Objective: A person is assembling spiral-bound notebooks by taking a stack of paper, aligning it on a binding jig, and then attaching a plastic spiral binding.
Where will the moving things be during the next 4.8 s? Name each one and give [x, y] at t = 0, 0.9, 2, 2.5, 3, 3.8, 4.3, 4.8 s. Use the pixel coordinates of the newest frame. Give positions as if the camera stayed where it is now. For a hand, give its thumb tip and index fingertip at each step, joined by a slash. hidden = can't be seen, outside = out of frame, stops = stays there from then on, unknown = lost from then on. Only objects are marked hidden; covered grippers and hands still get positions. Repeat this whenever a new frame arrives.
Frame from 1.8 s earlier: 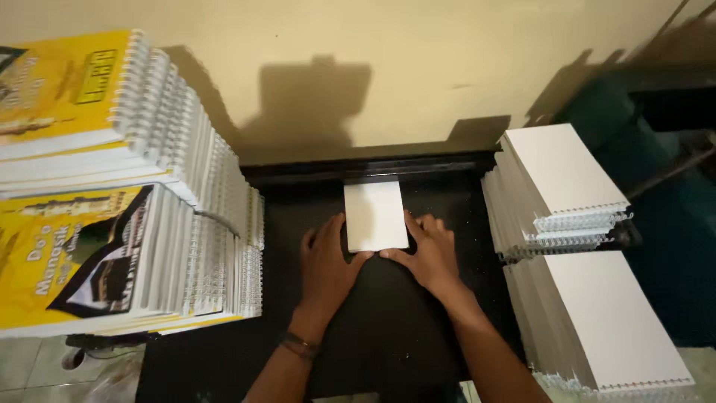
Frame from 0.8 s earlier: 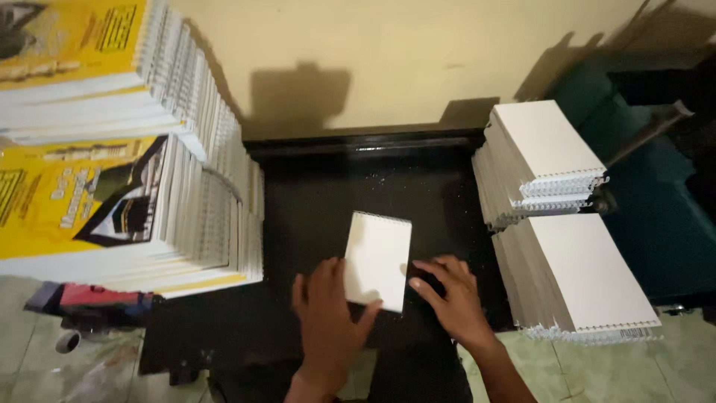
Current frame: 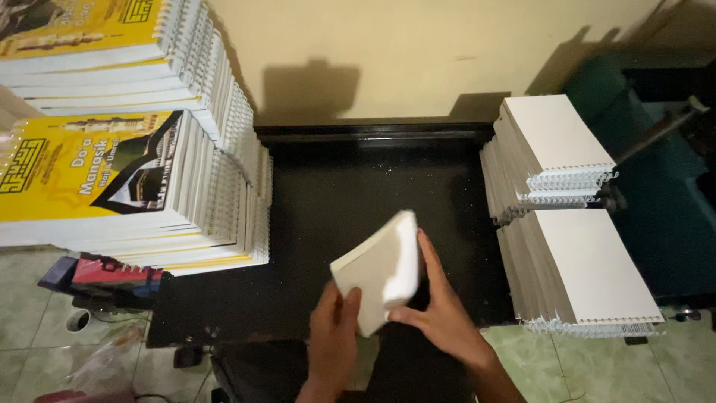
spiral-bound booklet with yellow cover and white pages: [378, 272] [380, 277] [383, 270] [288, 251] [54, 148] [68, 156] [76, 161] [76, 161]
left hand: [357, 300]/[358, 282] [340, 304]/[323, 265] [346, 289]/[347, 271] [198, 317]/[190, 264] outside [4, 219]/outside [7, 254]/outside [345, 290]/[357, 278]
right hand: [392, 316]/[425, 241] [414, 286]/[413, 260] [426, 279]/[417, 261] [375, 238]/[375, 202] [135, 144]/[162, 130] [121, 215]/[137, 140] [172, 236]/[197, 150] [491, 294]/[487, 272]

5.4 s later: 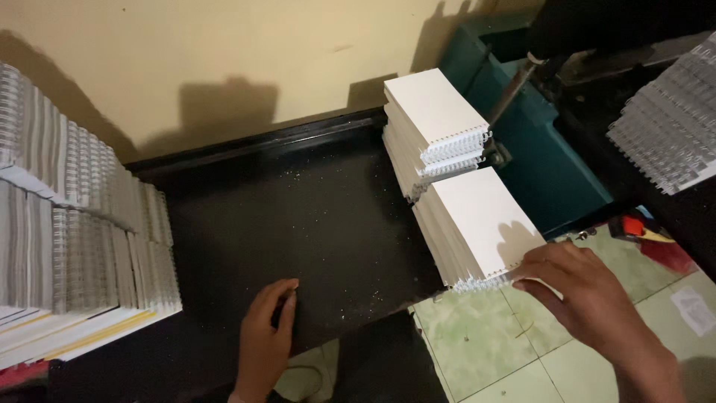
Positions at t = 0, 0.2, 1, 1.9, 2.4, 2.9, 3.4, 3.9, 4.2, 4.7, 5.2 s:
spiral-bound booklet with yellow cover and white pages: [490, 222] [499, 213] [274, 290] [297, 298] [303, 286] [308, 258] [301, 262] [300, 226] [288, 188] stops
left hand: [292, 305]/[299, 289] [294, 306]/[299, 288] [290, 316]/[265, 282] [281, 311]/[282, 289] [288, 304]/[290, 286] [274, 295]/[257, 272] [296, 306]/[253, 279] [304, 274]/[269, 240] [294, 230]/[259, 199] stops
right hand: [522, 293]/[515, 278] [553, 254]/[546, 245] [306, 299]/[299, 297] [316, 306]/[289, 269] [320, 282]/[305, 262] [318, 216]/[320, 203] [337, 275]/[339, 253] [324, 272]/[336, 230] [309, 230]/[322, 193] [309, 223]/[319, 186] [311, 224]/[322, 188]

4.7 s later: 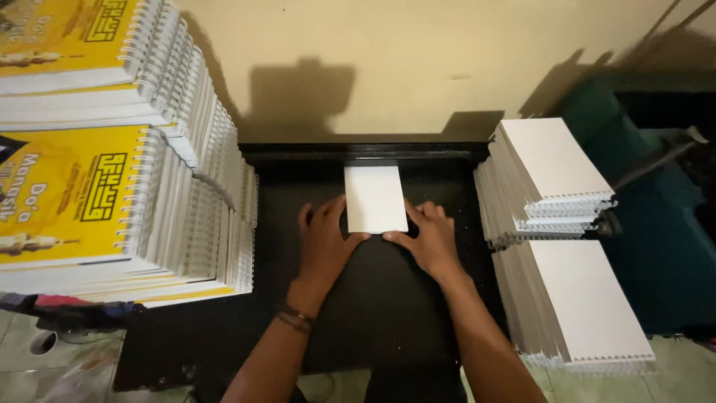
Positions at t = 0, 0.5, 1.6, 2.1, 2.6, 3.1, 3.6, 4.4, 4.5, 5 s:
spiral-bound booklet with yellow cover and white pages: [375, 199] [376, 199] [380, 200] [379, 200] [378, 201] [374, 248] [390, 282] [374, 283] [375, 282] [340, 281]
left hand: [371, 239]/[345, 202] [369, 239]/[343, 203] [373, 240]/[347, 206] [372, 241]/[347, 207] [370, 242]/[346, 206] [356, 248]/[335, 230] [366, 266]/[367, 256] [356, 314]/[351, 285] [361, 322]/[353, 289] [320, 318]/[312, 285]
right hand: [387, 240]/[403, 206] [387, 241]/[405, 207] [390, 243]/[406, 208] [390, 243]/[407, 210] [389, 243]/[404, 206] [400, 242]/[408, 237] [415, 282]/[426, 251] [388, 315]/[421, 252] [390, 308]/[421, 252] [449, 273]/[452, 254]

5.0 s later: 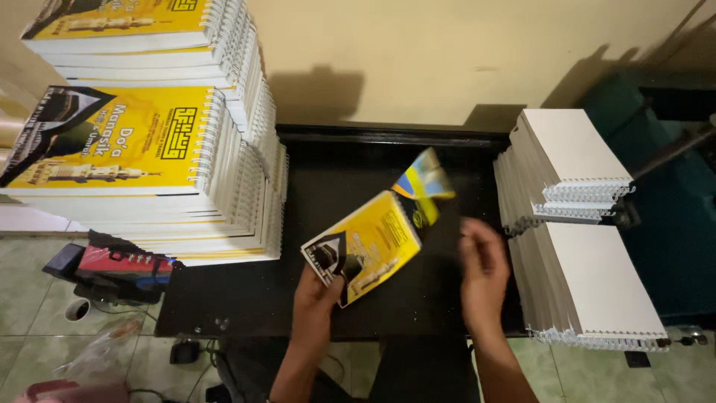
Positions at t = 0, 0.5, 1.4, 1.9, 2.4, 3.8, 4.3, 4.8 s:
spiral-bound booklet with yellow cover and white pages: [364, 247] [388, 267] [389, 263] [242, 197] [83, 121] [100, 129] stops
left hand: [344, 280]/[337, 252] [373, 287]/[340, 246] [348, 289]/[351, 266] [142, 245]/[139, 192] outside [19, 258]/outside [384, 287]/[390, 272] [385, 290]/[390, 274]
right hand: [467, 246]/[470, 230] [424, 285]/[418, 266] [429, 271]/[424, 254] [359, 210]/[358, 155] [175, 130]/[200, 93] [242, 220]/[258, 145] [584, 333]/[580, 318] [635, 365]/[626, 343]

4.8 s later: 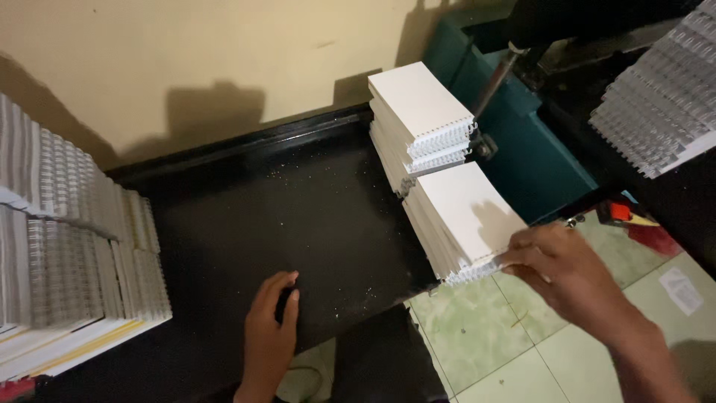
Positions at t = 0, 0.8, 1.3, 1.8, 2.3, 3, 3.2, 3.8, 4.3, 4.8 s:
spiral-bound booklet with yellow cover and white pages: [474, 213] [299, 274] [295, 275] [305, 275] [310, 278] [310, 257] [312, 246] [298, 243] [289, 206] [283, 186]
left hand: [295, 300]/[298, 281] [302, 305]/[280, 263] [276, 292]/[277, 277] [289, 286]/[294, 270] [290, 286]/[298, 270] [288, 293]/[282, 271] [289, 286]/[274, 259] [292, 288]/[241, 263] [296, 251]/[256, 218] [288, 223]/[246, 190]
right hand: [513, 277]/[501, 262] [335, 286]/[321, 274] [307, 280]/[285, 255] [328, 276]/[308, 253] [334, 275]/[318, 256] [318, 227]/[313, 210] [308, 201]/[311, 197] [329, 254]/[337, 233] [311, 251]/[321, 211] [305, 224]/[315, 187]

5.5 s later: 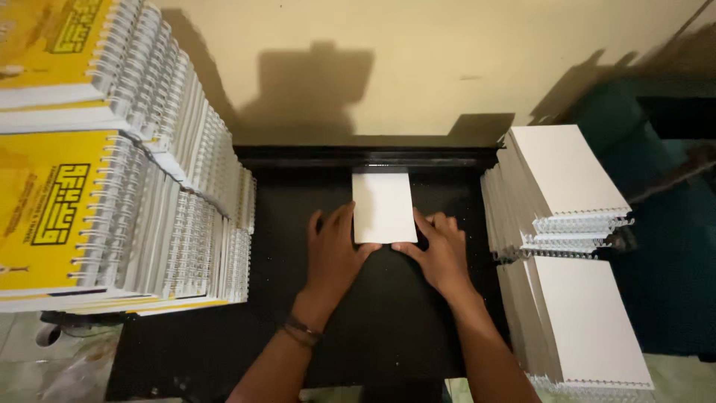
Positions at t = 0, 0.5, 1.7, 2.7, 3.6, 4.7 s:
spiral-bound booklet with yellow cover and white pages: [384, 207] [383, 210] [385, 205] [384, 209] [390, 291] [381, 288]
left hand: [379, 248]/[353, 207] [381, 250]/[353, 210] [383, 248]/[353, 207] [383, 252]/[351, 208] [371, 276]/[369, 260] [368, 326]/[361, 295]
right hand: [397, 252]/[414, 215] [397, 252]/[413, 216] [398, 250]/[413, 215] [398, 253]/[415, 218] [423, 284]/[439, 252] [421, 290]/[429, 258]

